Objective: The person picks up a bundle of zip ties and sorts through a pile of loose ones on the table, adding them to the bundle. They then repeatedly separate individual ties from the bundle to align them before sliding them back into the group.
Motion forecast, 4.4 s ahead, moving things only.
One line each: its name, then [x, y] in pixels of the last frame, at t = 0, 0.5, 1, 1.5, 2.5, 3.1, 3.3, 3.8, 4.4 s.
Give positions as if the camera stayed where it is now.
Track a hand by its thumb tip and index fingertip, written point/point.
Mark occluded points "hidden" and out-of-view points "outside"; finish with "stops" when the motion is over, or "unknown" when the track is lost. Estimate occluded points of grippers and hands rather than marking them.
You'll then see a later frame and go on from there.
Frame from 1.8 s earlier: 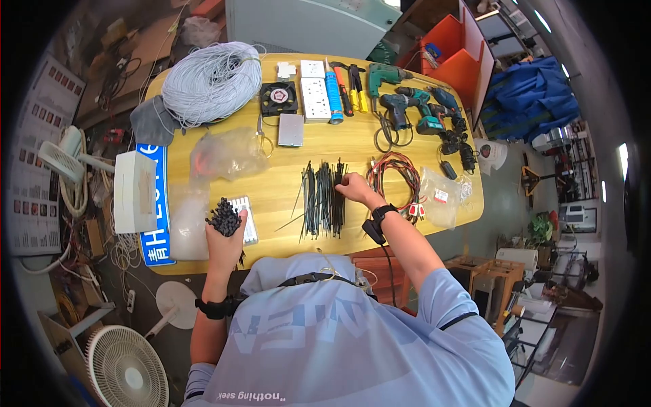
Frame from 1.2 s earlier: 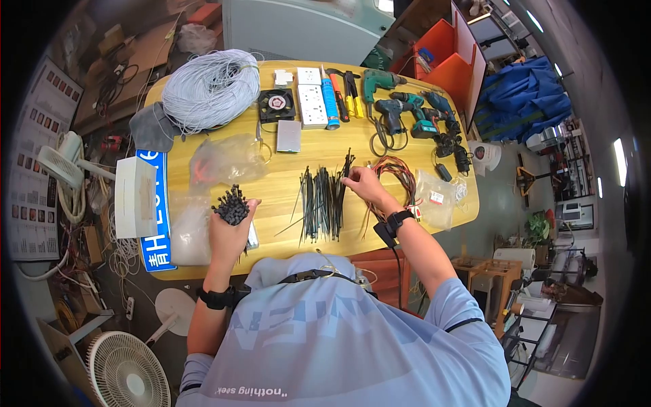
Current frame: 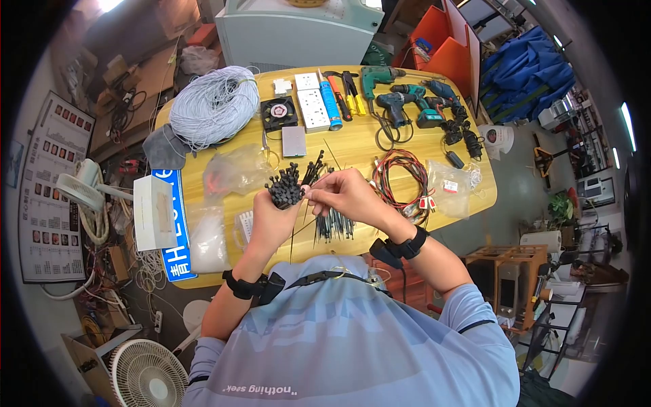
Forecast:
large bundle of black zip ties: [285, 193] [272, 197] [265, 193] [267, 193] [278, 196] [277, 206] [288, 200] hidden hidden
small bunch of black zip ties: [305, 190] [297, 194] [291, 188] [289, 188] hidden hidden hidden hidden hidden
left hand: [308, 186]/[303, 191] [297, 191]/[296, 197] [292, 188]/[291, 192] [291, 188]/[293, 192] [308, 199]/[300, 193] [292, 207]/[294, 194] [303, 213]/[302, 201] [305, 200]/[297, 176] [302, 206]/[293, 186]
right hand: [307, 192]/[312, 202] [312, 182]/[310, 180] [302, 178]/[295, 142] [300, 179]/[291, 149] [298, 192]/[294, 181] [301, 201]/[295, 163] [287, 210]/[281, 144] [259, 239]/[235, 189] [266, 240]/[246, 184]

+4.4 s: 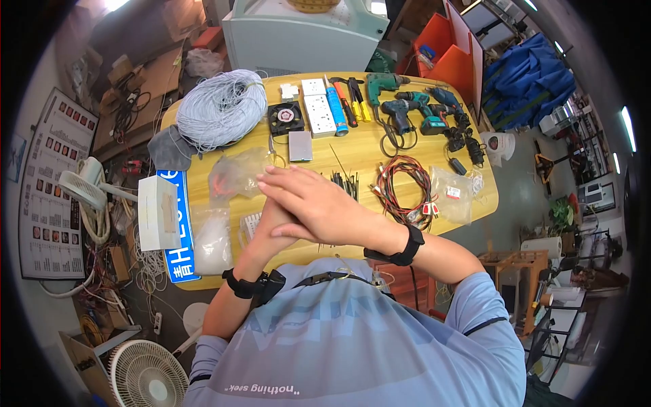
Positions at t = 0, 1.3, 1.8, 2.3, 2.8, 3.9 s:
large bundle of black zip ties: hidden [296, 212] [289, 217] [234, 232] [249, 217] [242, 228]
left hand: [315, 208]/[306, 189] [314, 219]/[307, 215] [300, 229]/[297, 224] [253, 230]/[248, 234] [264, 216]/[260, 220] [260, 227]/[254, 232]
right hand: [278, 241]/[260, 185] [289, 210]/[299, 204] [285, 227]/[288, 201] [345, 208]/[350, 211] [343, 200]/[352, 199] [352, 194]/[356, 194]

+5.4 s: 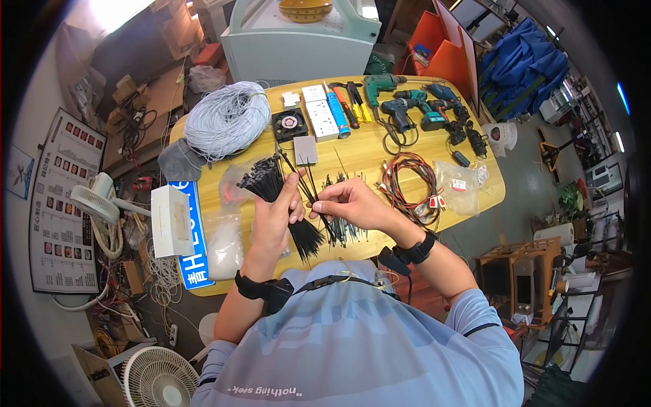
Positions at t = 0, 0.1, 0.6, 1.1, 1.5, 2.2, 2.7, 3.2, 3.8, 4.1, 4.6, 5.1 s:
large bundle of black zip ties: [283, 206] [283, 206] [280, 204] [262, 199] [254, 201] [276, 213] [277, 213] [277, 216] [275, 213] [244, 184] [250, 159] [281, 194]
few black zip ties: [310, 196] [309, 197] [306, 195] [293, 194] [343, 156] [273, 171] [263, 184] [270, 170] [292, 155] [326, 155] [307, 202] hidden
left hand: [293, 175]/[304, 174] [292, 175]/[303, 174] [290, 175]/[301, 176] [261, 166]/[277, 168] [257, 170]/[271, 178] [299, 204]/[299, 190] [299, 205]/[296, 199] [300, 207]/[293, 203] [287, 184]/[293, 188] [209, 149]/[227, 156] [230, 122]/[246, 149] [299, 188]/[299, 178]
right hand: [316, 206]/[314, 214] [313, 208]/[311, 214] [311, 208]/[310, 216] [317, 217]/[318, 223] [352, 180]/[355, 188] [296, 197]/[298, 188] [293, 195]/[296, 186] [295, 199]/[294, 183] [298, 183]/[304, 180] [313, 166]/[323, 183] [316, 141]/[307, 158] [311, 189]/[319, 204]

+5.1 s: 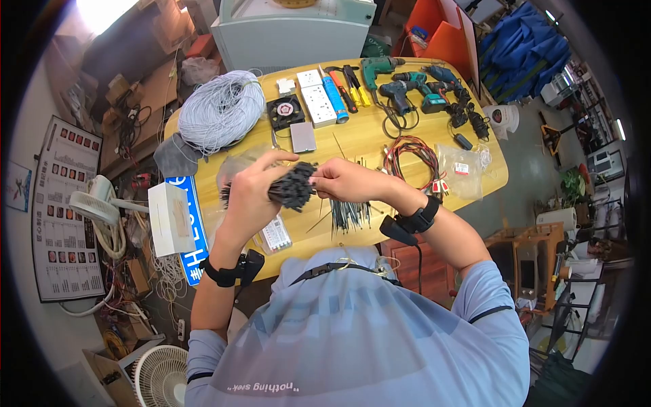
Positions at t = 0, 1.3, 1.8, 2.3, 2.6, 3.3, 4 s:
large bundle of black zip ties: [277, 188] [254, 201] [255, 201] [253, 201] [250, 200] [265, 199] [268, 198]
few black zip ties: hidden [305, 177] [308, 166] [310, 162] [293, 167] [312, 169] [312, 174]
left hand: [296, 181]/[295, 171] [279, 198]/[277, 195] [281, 196]/[279, 193] [277, 193]/[274, 190] [271, 189]/[268, 186] [288, 191]/[286, 188] [294, 190]/[294, 191]
right hand: [309, 181]/[318, 195] [333, 159]/[329, 160] [345, 133]/[334, 136] [369, 118]/[358, 123] [356, 144]/[352, 153] [334, 147]/[329, 152] [330, 152]/[329, 156]

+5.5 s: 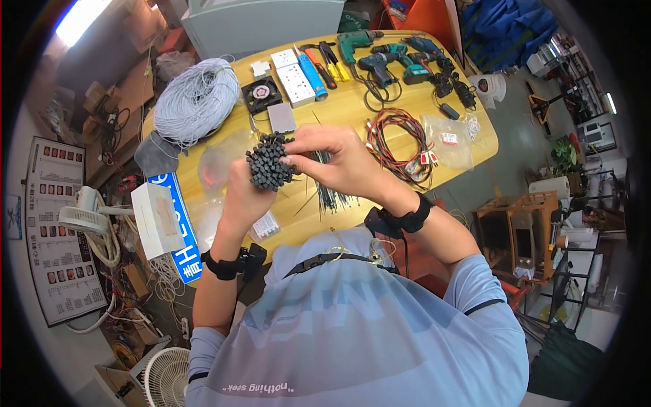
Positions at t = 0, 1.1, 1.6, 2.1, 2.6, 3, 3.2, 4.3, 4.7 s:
large bundle of black zip ties: [269, 166] [251, 213] [271, 204] [286, 188] [313, 156] [318, 157] [318, 160] [290, 168] [277, 172]
small bunch of black zip ties: hidden hidden [346, 161] [347, 149] [343, 138] [339, 145] [339, 147] [298, 143] [294, 149]
left hand: [281, 170]/[286, 154] [256, 193]/[265, 212] [281, 184]/[288, 205] [306, 171]/[307, 181] [330, 130]/[331, 135] [339, 134]/[340, 139] [340, 138]/[340, 145] [295, 129]/[292, 129] [271, 134]/[273, 133]
right hand: [288, 162]/[287, 155] [342, 173]/[351, 173] [347, 166]/[352, 171] [352, 154]/[347, 164] [350, 147]/[345, 160] [345, 156]/[350, 172] [347, 159]/[354, 176] [357, 175]/[350, 178] [358, 167]/[353, 171]

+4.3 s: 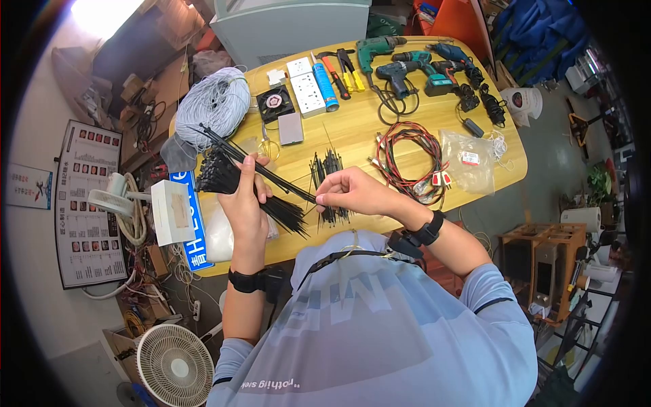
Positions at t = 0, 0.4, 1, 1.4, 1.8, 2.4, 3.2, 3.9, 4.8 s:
large bundle of black zip ties: [247, 192] [239, 194] [236, 196] [240, 193] [279, 200] [283, 204] [264, 200] [277, 197] [285, 203]
small bunch of black zip ties: [259, 169] [256, 174] [255, 178] [256, 168] [306, 183] [308, 188] [273, 182] [295, 171] [309, 181]
left hand: [250, 158]/[255, 155] [234, 160]/[240, 158] [220, 163]/[226, 158] [260, 171]/[264, 173] [303, 191]/[303, 193] [306, 197]/[306, 202] [272, 171]/[280, 176] [295, 176]/[301, 178] [309, 190]/[316, 193]
right hand: [320, 202]/[317, 203] [324, 193]/[321, 196] [342, 187]/[336, 188] [364, 186]/[364, 186] [331, 171]/[332, 169] [327, 151]/[325, 140] [349, 132]/[350, 135] [318, 169]/[318, 149] [328, 153]/[321, 145]

